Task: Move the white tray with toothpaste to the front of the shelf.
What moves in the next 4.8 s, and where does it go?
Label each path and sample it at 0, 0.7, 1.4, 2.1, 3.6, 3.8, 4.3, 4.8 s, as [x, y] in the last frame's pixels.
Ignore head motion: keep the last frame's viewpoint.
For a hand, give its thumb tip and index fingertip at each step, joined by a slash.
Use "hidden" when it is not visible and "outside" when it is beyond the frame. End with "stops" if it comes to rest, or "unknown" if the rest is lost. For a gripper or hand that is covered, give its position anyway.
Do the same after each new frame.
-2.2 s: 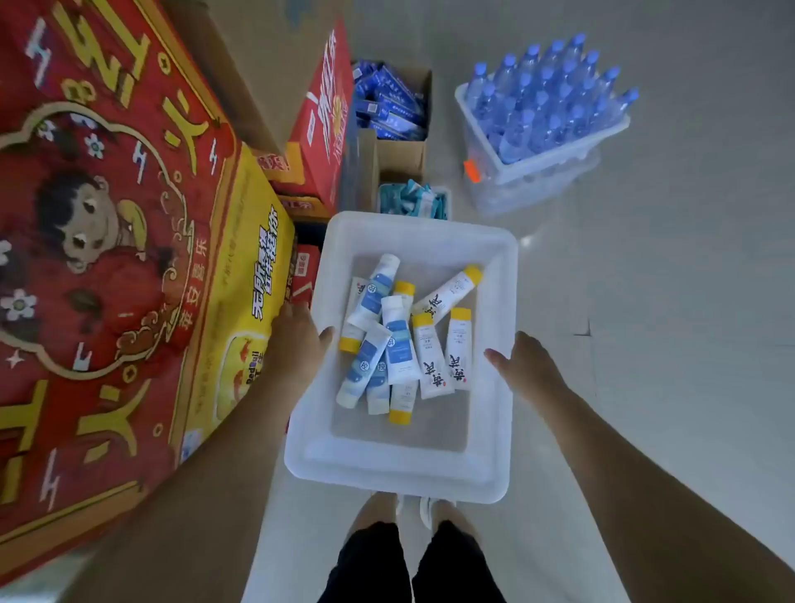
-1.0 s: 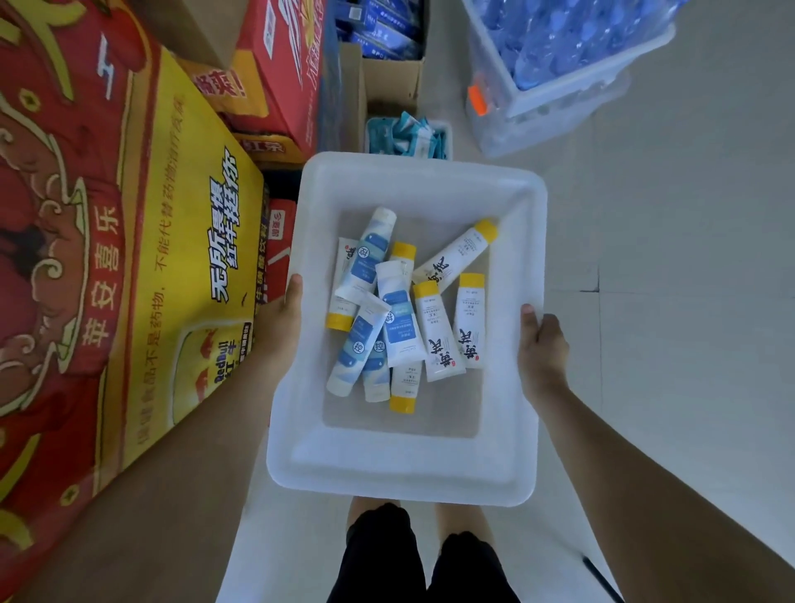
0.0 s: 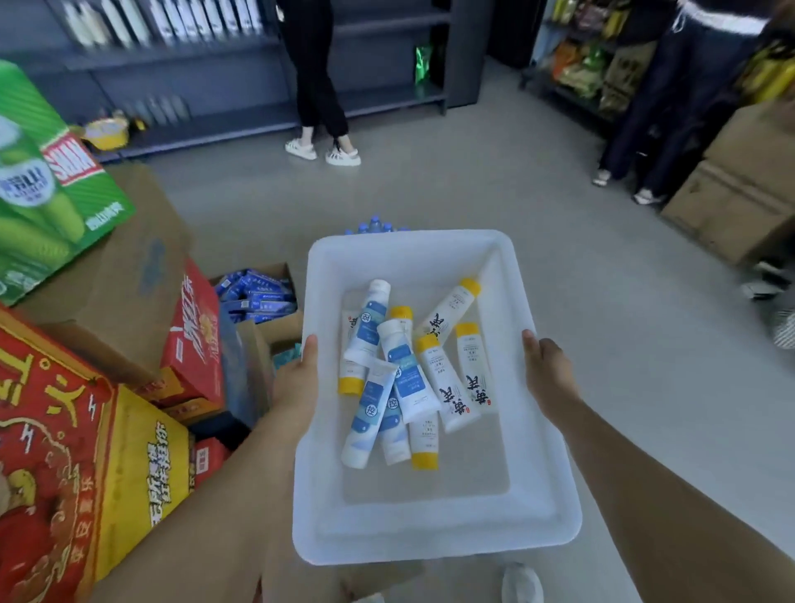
white plastic tray: [426, 392] [657, 321] [635, 187] [607, 99] [534, 14] [532, 5] outside outside
white tube with blue label: [406, 370] [637, 301] [620, 176] [596, 92] [528, 10] [527, 1] outside outside
white tube with yellow cap: [447, 384] [683, 313] [652, 184] [619, 98] [540, 14] [539, 5] outside outside
white tube with blue label: [394, 425] [624, 346] [606, 202] [585, 112] [518, 22] [518, 13] [515, 3] outside
white tube with yellow cap: [424, 436] [659, 362] [630, 214] [603, 120] [528, 28] [527, 18] [521, 8] outside
left hand: [310, 333]/[303, 356] [550, 244]/[518, 264] [561, 129]/[541, 161] [554, 54]/[539, 82] outside/[495, 5] outside outside outside
right hand: [529, 330]/[533, 362] [766, 260]/[776, 289] [720, 147]/[717, 170] [669, 62]/[661, 87] outside/[570, 4] outside outside outside

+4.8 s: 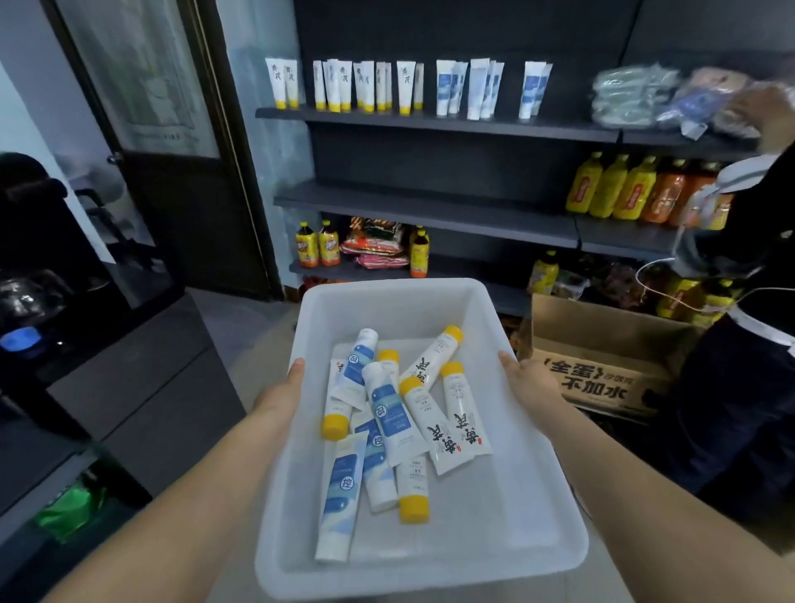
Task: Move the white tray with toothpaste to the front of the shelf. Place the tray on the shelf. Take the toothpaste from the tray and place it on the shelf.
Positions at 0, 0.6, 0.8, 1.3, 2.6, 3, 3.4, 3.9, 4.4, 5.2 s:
white plastic tray: [410, 430] [383, 303] [378, 282] [365, 232] [389, 186] [387, 188] [387, 189] [386, 184] stops
white tube with blue label: [393, 414] [372, 299] [368, 277] [360, 229] [385, 188] [384, 189] [385, 189] [384, 184] [384, 177] [388, 195]
white tube with yellow cap: [435, 426] [400, 307] [394, 285] [380, 236] [399, 194] [398, 195] [399, 195] [397, 191] [398, 184] [400, 194]
white tube with blue label: [375, 463] [358, 326] [355, 300] [346, 247] [376, 199] stops
white tube with yellow cap: [411, 481] [381, 339] [377, 313] [363, 257] [388, 206] [384, 208] [385, 208] [384, 203] [385, 193] [385, 193]
left hand: [299, 356]/[291, 387] [311, 256]/[312, 285] [312, 239]/[314, 264] [318, 197]/[319, 217] [356, 166]/[355, 183] [355, 169]/[355, 179] [358, 169]/[356, 179] [357, 168]/[352, 176] [372, 165]/[372, 166] [385, 200]/[398, 196]
right hand: [504, 349]/[507, 380] [447, 256]/[451, 282] [438, 239]/[443, 261] [420, 200]/[422, 217] [431, 181]/[432, 177] [426, 185]/[428, 199] [429, 183]/[435, 197] [424, 184]/[434, 193] [406, 188]/[415, 186] [400, 201]/[410, 205]

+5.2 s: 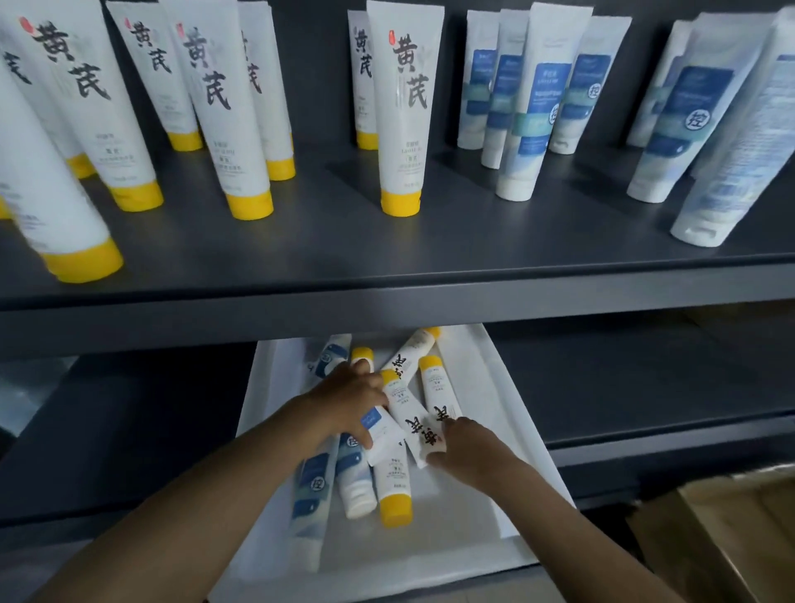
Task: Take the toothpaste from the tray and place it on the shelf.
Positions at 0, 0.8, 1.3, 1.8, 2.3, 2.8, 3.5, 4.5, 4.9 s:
white tube with blue label: [374, 420] [339, 397] [353, 404] [384, 428] [525, 590] hidden outside outside outside
white tube with yellow cap: [414, 420] [409, 410] [437, 399] [490, 409] [617, 421] [708, 37] outside [362, 87] [367, 92]
left hand: [373, 442]/[391, 400] [367, 385]/[352, 371] [375, 383]/[363, 370] [384, 365]/[380, 355] [438, 265]/[444, 243] unknown
right hand: [428, 453]/[443, 433] [416, 421]/[438, 436] [451, 387]/[462, 387] [472, 362]/[483, 369] [580, 323]/[580, 326] unknown

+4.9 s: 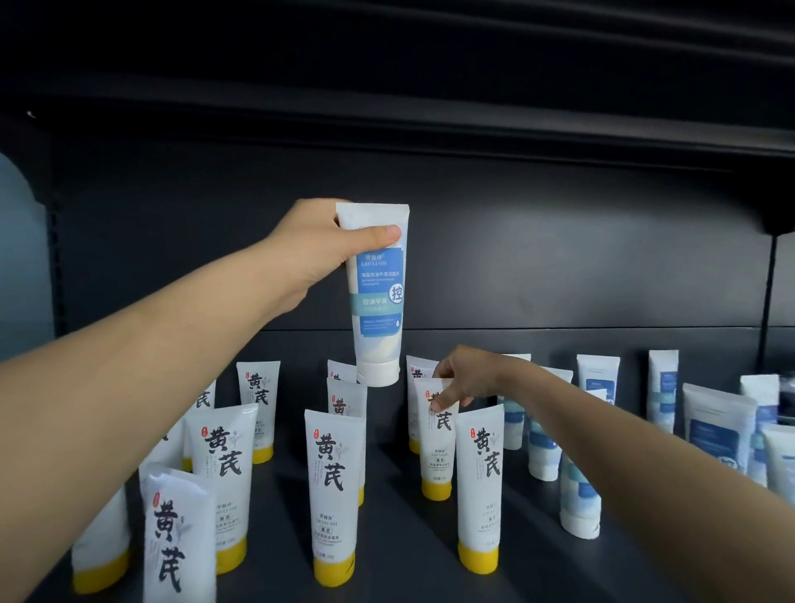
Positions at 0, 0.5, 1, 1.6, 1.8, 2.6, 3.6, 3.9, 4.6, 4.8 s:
white tube with blue label: [376, 292] [419, 257] [678, 272] outside outside [676, 529] [671, 522] stops
left hand: [399, 230]/[389, 227] [450, 184]/[437, 181] [719, 165]/[697, 165] outside outside [687, 487]/[656, 461] outside outside outside outside
right hand: [431, 409]/[434, 399] [484, 353]/[508, 358] [772, 376]/[772, 366] outside outside outside outside outside outside outside

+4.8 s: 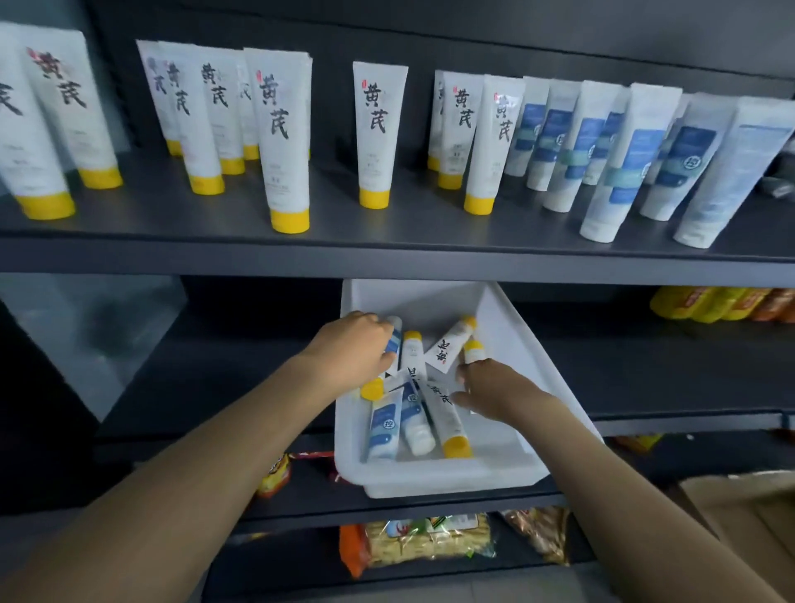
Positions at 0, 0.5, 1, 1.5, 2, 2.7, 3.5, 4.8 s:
white tube with blue label: [412, 414] [412, 414] [412, 414] [411, 415] [445, 410] [424, 362] [419, 318] [479, 46]
white tube with yellow cap: [445, 418] [445, 421] [471, 407] [475, 406] [485, 386] [498, 356] [556, 308] [511, 164]
left hand: [393, 339]/[385, 327] [407, 351]/[394, 345] [411, 363]/[395, 366] [414, 386]/[403, 369] [441, 383]/[429, 367] [431, 333]/[431, 331] [452, 241]/[443, 232] outside
right hand: [454, 393]/[465, 385] [430, 415]/[452, 402] [460, 406]/[465, 398] [462, 401]/[470, 392] [471, 376]/[475, 370] [500, 340]/[505, 326] [560, 252]/[581, 243] [516, 114]/[528, 97]

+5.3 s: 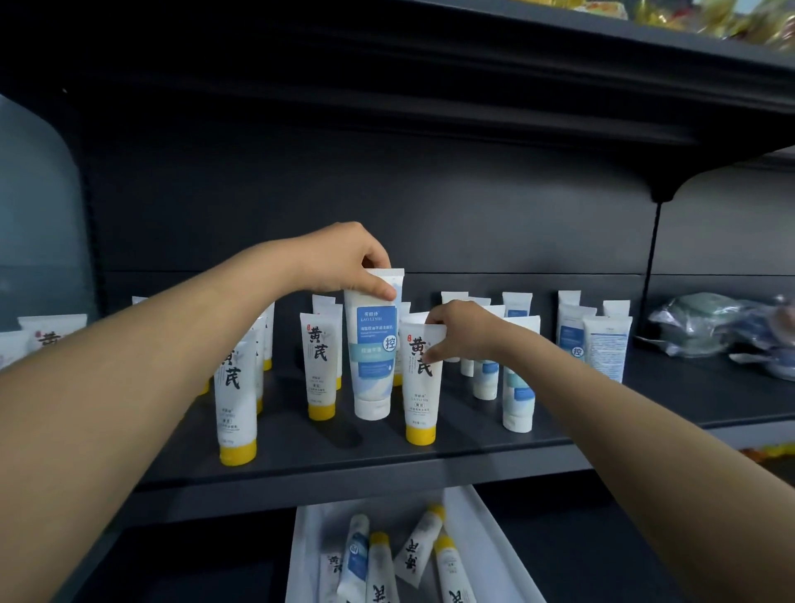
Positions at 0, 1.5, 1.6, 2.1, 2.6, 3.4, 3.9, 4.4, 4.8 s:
white tube with blue label: [373, 343] [781, 363] [763, 359] [695, 343] [699, 362] stops
white tube with yellow cap: [422, 383] hidden hidden hidden hidden hidden [403, 367] stops
left hand: [395, 296]/[386, 295] [788, 305]/[744, 305] [772, 308]/[731, 305] [706, 312]/[679, 306] [699, 333]/[685, 326] [740, 296]/[705, 296] [735, 304]/[678, 298] [533, 462]/[458, 420] outside
right hand: [421, 356]/[424, 334] outside/[792, 376] outside/[778, 378] [725, 372]/[728, 364] [718, 375]/[712, 366] [753, 355]/[741, 343] outside/[788, 324] [682, 425]/[666, 396] [501, 601]/[510, 548]

